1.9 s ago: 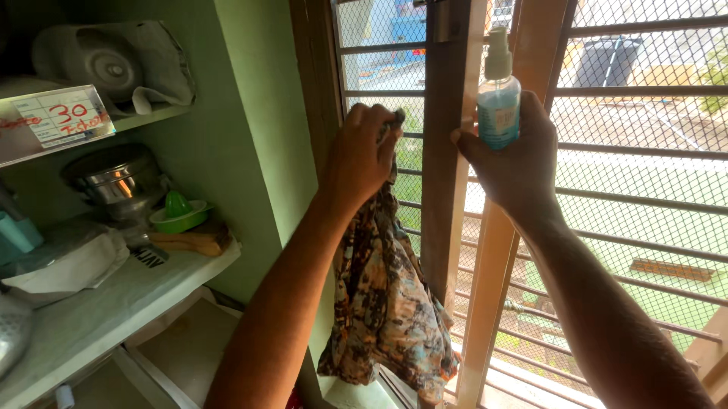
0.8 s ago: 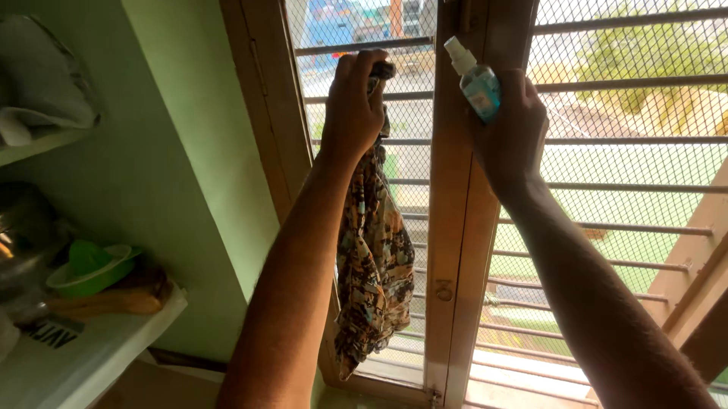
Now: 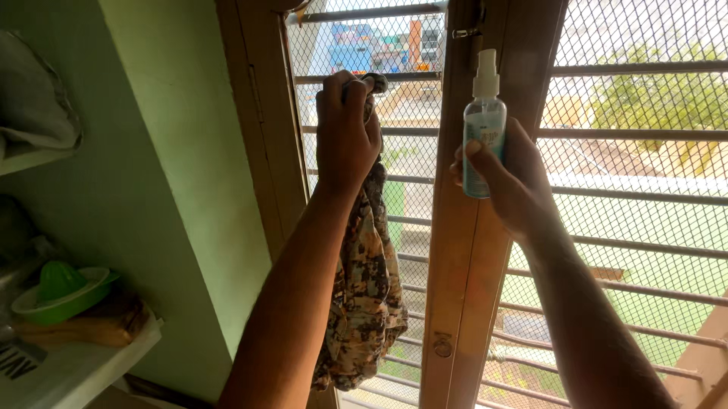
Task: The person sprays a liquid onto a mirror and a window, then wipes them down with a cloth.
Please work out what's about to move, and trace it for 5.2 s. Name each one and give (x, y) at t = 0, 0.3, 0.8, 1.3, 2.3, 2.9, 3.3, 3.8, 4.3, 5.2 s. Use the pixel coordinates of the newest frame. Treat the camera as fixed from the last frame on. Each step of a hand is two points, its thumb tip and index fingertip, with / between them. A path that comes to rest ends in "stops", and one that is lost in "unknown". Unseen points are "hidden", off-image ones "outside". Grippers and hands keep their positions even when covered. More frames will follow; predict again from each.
patterned cloth: (364, 273) (363, 275) (364, 277) (365, 272) (341, 276) (321, 259) (315, 259) (313, 254) (323, 260) (376, 236)
small blue spray bottle: (483, 134) (478, 146) (475, 166) (483, 142) (421, 106) (418, 107) (443, 164) (454, 161) (474, 145) (595, 85)
wood-framed glass window shutter: (381, 193) (381, 193) (381, 193) (381, 193) (381, 193) (381, 193) (381, 193) (381, 193) (381, 193) (396, 184)
left hand: (371, 109)/(369, 85) (377, 118)/(377, 91) (386, 120)/(389, 101) (389, 127)/(387, 109) (332, 128)/(329, 99) (296, 131)/(292, 108) (293, 132)/(303, 118) (295, 129)/(305, 110) (300, 132)/(308, 110) (393, 59)/(393, 26)
right hand: (469, 144)/(470, 130) (468, 157)/(463, 121) (495, 139)/(498, 76) (469, 124)/(505, 58) (408, 101)/(396, 48) (404, 100)/(391, 43) (422, 162)/(418, 111) (433, 156)/(435, 105) (448, 148)/(470, 100) (580, 93)/(611, 65)

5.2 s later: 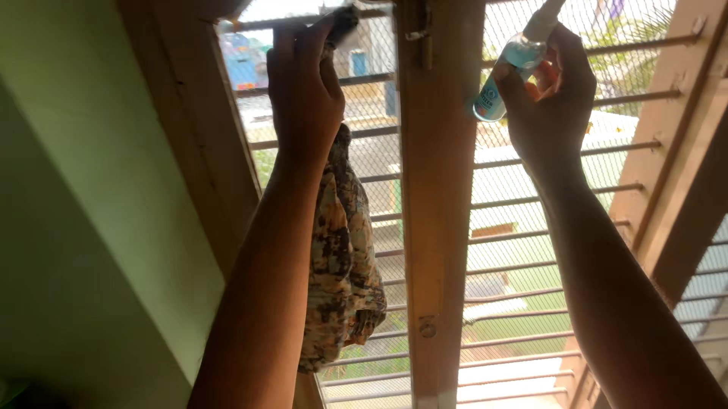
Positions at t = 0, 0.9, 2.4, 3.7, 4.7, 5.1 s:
patterned cloth: (341, 244) (313, 271) (336, 287) (355, 232) (379, 237) (280, 254)
small blue spray bottle: (516, 61) (463, 81) (491, 121) outside (461, 28) (442, 66)
wood-framed glass window shutter: (347, 187) (346, 203) (344, 204) (345, 223) (326, 221) (315, 204)
left hand: (324, 56)/(320, 20) (274, 93)/(271, 60) (327, 105)/(334, 73) (315, 5)/outside (365, 5)/outside (223, 63)/(217, 31)
right hand: (504, 71)/(527, 42) (452, 39)/(472, 27) (457, 99)/(477, 86) outside (429, 16)/outside (411, 58)/(425, 1)

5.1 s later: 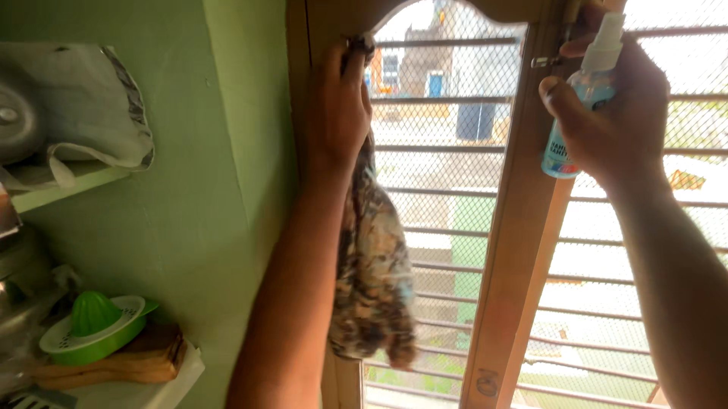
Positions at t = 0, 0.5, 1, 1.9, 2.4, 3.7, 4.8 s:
patterned cloth: (373, 250) (381, 309) (428, 333) (411, 268) (372, 322) (438, 349) (377, 336)
small blue spray bottle: (584, 100) (544, 148) (533, 202) (537, 181) (505, 191) (532, 179) (485, 235)
wood-framed glass window shutter: (430, 210) (425, 224) (413, 223) (426, 225) (408, 224) (410, 216) (402, 228)
left hand: (361, 74)/(365, 47) (375, 152)/(372, 126) (469, 163)/(477, 135) (396, 104)/(416, 63) (360, 178)/(356, 160) (473, 187)/(480, 161) (363, 208)/(359, 186)
right hand: (552, 89)/(579, 39) (519, 145)/(527, 113) (507, 188)/(523, 170) (506, 170)/(518, 150) (480, 183)/(489, 161) (508, 167)/(515, 151) (453, 217)/(470, 202)

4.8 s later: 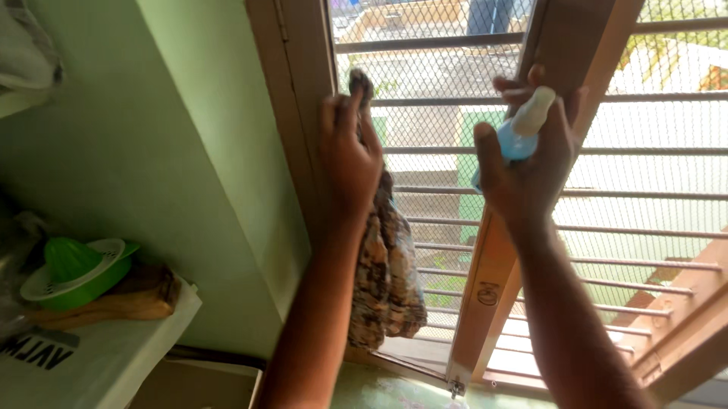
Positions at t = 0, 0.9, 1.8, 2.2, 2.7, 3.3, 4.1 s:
patterned cloth: (384, 250) (436, 285) (434, 173) (355, 231) (390, 317) (392, 330) (386, 332)
small blue spray bottle: (516, 139) (552, 173) (551, 176) (515, 169) (475, 197) (486, 232) (494, 242)
wood-framed glass window shutter: (423, 131) (407, 130) (446, 128) (421, 130) (393, 146) stops
left hand: (367, 110)/(362, 80) (460, 125)/(471, 83) outside (339, 75)/(336, 46) (371, 200)/(368, 184) (358, 220)/(360, 211) (359, 248)/(354, 236)
right hand: (479, 117)/(503, 97) (533, 145)/(565, 124) (524, 153)/(554, 130) (488, 147)/(515, 124) (450, 187)/(490, 145) (460, 221)/(487, 182) (472, 226)/(487, 198)

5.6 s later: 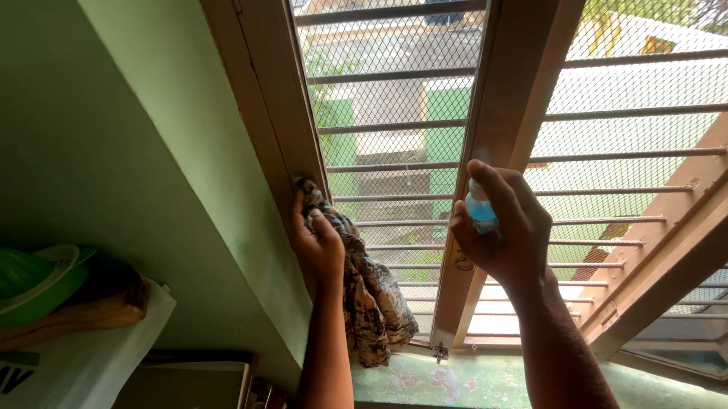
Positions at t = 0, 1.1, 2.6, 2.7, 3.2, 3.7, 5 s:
patterned cloth: (366, 284) (369, 290) (421, 303) (431, 289) (432, 329) (369, 272) (348, 290)
small blue spray bottle: (480, 208) (483, 233) (523, 177) (519, 177) (519, 186) (479, 197) (491, 191)
left hand: (315, 216)/(302, 193) (330, 216)/(320, 195) (449, 177)/(448, 153) (441, 159)/(445, 137) (435, 221)/(435, 214) (336, 169)/(330, 148) (395, 192)/(398, 178)
right hand: (457, 198)/(474, 161) (468, 231)/(467, 191) (503, 165)/(525, 139) (502, 166)/(526, 140) (498, 179)/(521, 151) (456, 190)/(488, 156) (473, 182)/(500, 156)

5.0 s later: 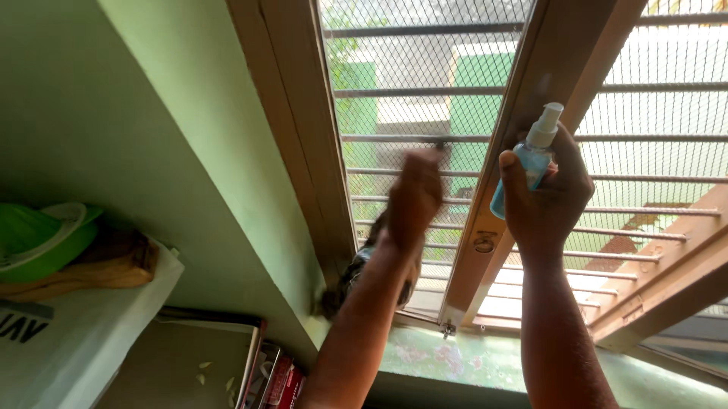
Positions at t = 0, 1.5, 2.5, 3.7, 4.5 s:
patterned cloth: (366, 259) (438, 295) (390, 245) (396, 271) (415, 276)
small blue spray bottle: (528, 161) (543, 180) (533, 203) (492, 206) (500, 189)
wood-framed glass window shutter: (417, 77) (421, 68) (412, 75) (406, 88) (400, 117)
left hand: (420, 160)/(424, 145) (420, 196)/(422, 193) (354, 117)/(351, 96) (368, 175)/(365, 159) (375, 162)/(381, 143)
right hand: (508, 151)/(542, 122) (525, 171)/(558, 146) (512, 194)/(540, 169) (469, 205)/(494, 179) (482, 193)/(505, 161)

